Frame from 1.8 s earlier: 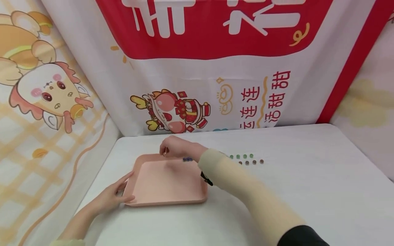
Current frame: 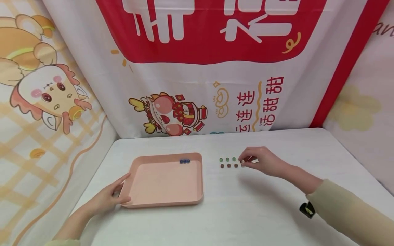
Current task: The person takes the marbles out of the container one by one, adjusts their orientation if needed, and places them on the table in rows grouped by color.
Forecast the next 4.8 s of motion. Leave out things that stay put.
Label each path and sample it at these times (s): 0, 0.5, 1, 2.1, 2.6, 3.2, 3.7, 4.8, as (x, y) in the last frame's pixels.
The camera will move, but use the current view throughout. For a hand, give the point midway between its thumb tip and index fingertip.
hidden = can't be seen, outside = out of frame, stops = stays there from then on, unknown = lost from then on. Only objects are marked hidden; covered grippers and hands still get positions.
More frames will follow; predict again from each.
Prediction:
brown glass marble: (243, 161) (260, 158) (264, 162) stops
right hand: (237, 164) (255, 159) (261, 162) (260, 164) (253, 153) (211, 155) (185, 162) (184, 164)

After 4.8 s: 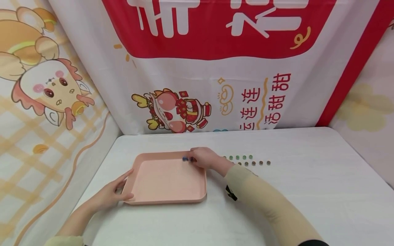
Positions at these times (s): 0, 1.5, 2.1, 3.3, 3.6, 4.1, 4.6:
blue glass marble: (191, 159) (216, 159) (227, 165) (227, 173) stops
right hand: (187, 162) (211, 160) (223, 167) (223, 173) (227, 168) (212, 158) (189, 156)

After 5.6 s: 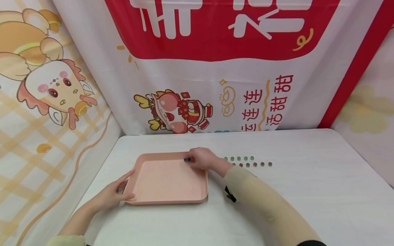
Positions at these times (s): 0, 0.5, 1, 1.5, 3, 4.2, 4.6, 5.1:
blue glass marble: (189, 159) (189, 161) (189, 161) (196, 160) (240, 167) (236, 174) stops
right hand: (184, 162) (185, 163) (186, 164) (190, 161) (233, 169) (232, 174) (232, 163) (212, 158)

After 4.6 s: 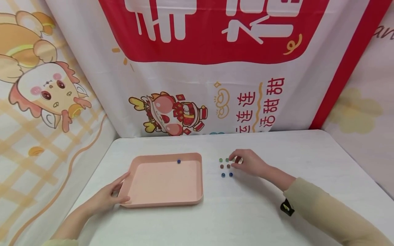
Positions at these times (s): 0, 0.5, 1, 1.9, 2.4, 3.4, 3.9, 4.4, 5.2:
blue glass marble: (179, 161) (179, 161) (179, 161) (179, 161) (179, 162) (183, 161) (195, 166) (221, 165) (240, 171)
right hand: (226, 164) (207, 159) (185, 158) (173, 163) (173, 164) (178, 164) (191, 168) (216, 168) (236, 172)

